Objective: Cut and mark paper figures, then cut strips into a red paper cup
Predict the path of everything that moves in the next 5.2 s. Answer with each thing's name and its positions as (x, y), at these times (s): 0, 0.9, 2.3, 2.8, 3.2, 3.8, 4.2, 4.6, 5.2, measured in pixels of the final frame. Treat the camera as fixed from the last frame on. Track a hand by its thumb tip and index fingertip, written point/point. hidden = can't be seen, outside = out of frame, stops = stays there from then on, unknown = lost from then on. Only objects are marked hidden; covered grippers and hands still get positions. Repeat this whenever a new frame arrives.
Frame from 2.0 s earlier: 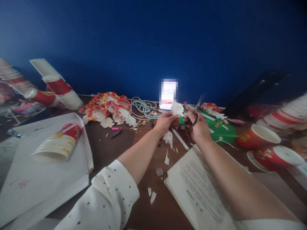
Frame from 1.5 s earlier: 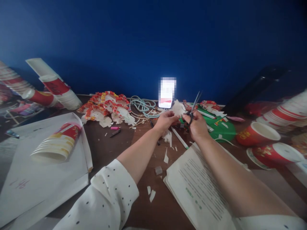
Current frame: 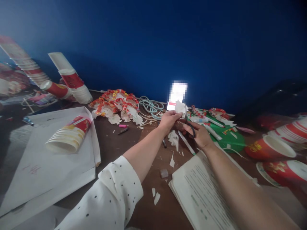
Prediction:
black-handled scissors: (187, 121) (187, 120) (186, 122) (195, 117) (187, 121) stops
right hand: (184, 126)/(181, 123) (183, 125)/(181, 123) (183, 124)/(179, 122) (190, 120)/(187, 117) (184, 125)/(180, 121) stops

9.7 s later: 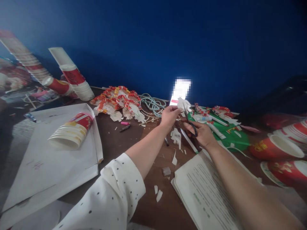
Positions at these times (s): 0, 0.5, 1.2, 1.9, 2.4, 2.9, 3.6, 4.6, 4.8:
left hand: (182, 109)/(181, 109) (181, 109)/(180, 109) (181, 108)/(180, 109) (183, 109)/(181, 111) (182, 109)/(181, 110) (183, 109)/(180, 111) (186, 111)/(179, 113) (187, 112)/(181, 116) (187, 112)/(181, 116)

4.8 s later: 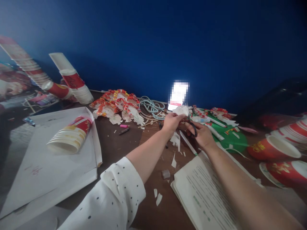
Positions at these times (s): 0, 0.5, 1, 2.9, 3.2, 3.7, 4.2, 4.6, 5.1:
white paper figure cutout: (181, 111) (181, 111) (181, 111) (187, 115) (186, 115) (180, 112) (178, 112) (181, 113) (187, 116)
black-handled scissors: (189, 121) (189, 120) (190, 120) (205, 116) (203, 116) (202, 116) (200, 117) (202, 117) (204, 116)
right hand: (185, 123)/(183, 125) (185, 124)/(183, 124) (186, 124)/(185, 126) (194, 120)/(197, 115) (193, 120)/(196, 116) (191, 121)/(194, 118) (192, 120)/(192, 117) (192, 120)/(194, 115) (194, 119)/(195, 115)

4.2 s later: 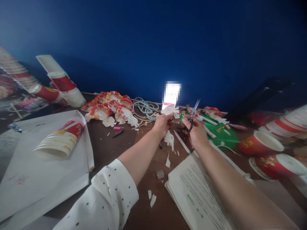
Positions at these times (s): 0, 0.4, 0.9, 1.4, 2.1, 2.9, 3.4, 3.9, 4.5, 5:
white paper figure cutout: (170, 112) (174, 113) (179, 116) (179, 113) (177, 110) (172, 111) (173, 111) (173, 111) (176, 113) (175, 110)
black-handled scissors: (192, 116) (193, 116) (195, 116) (193, 117) (190, 118) (187, 115) (192, 139) (195, 142) (206, 146) (206, 146)
white marker with green end: (182, 142) (182, 142) (182, 142) (182, 142) (182, 142) (182, 142) (182, 142) (182, 142) (179, 141) (191, 130)
left hand: (175, 113)/(170, 115) (179, 117)/(173, 118) (183, 121)/(181, 119) (181, 118)/(178, 118) (177, 114)/(175, 115) (172, 114)/(171, 115) (172, 114)/(171, 115) (172, 115)/(172, 116) (174, 115)/(173, 117) (173, 113)/(171, 114)
right hand: (183, 119)/(184, 116) (184, 119)/(187, 115) (186, 118)/(187, 114) (183, 120)/(185, 116) (181, 121)/(182, 117) (181, 120)/(184, 118) (189, 142)/(192, 139) (200, 148)/(202, 147) (181, 143)/(181, 144) (188, 133)/(187, 128)

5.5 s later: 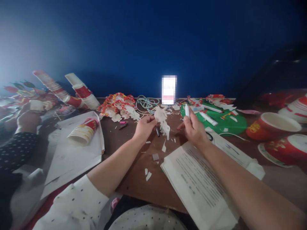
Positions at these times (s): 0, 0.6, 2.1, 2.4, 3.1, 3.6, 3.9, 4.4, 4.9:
white paper figure cutout: (161, 115) (166, 129) (161, 124) (171, 128) (166, 131) stops
white marker with green end: (188, 113) (185, 117) (171, 133) (194, 119) (195, 130) (191, 138) (189, 138) stops
left hand: (159, 119)/(158, 121) (163, 133)/(162, 134) (156, 127)/(156, 129) (165, 132)/(164, 134) (164, 143)/(167, 142) (168, 149)/(172, 143) (165, 151)/(171, 145) stops
right hand: (184, 117)/(186, 107) (175, 121)/(178, 110) (170, 131)/(165, 122) (184, 118)/(183, 111) (178, 131)/(177, 126) (178, 139)/(178, 138) (177, 140)/(177, 138) (175, 141)/(175, 139) (175, 141)/(175, 139)

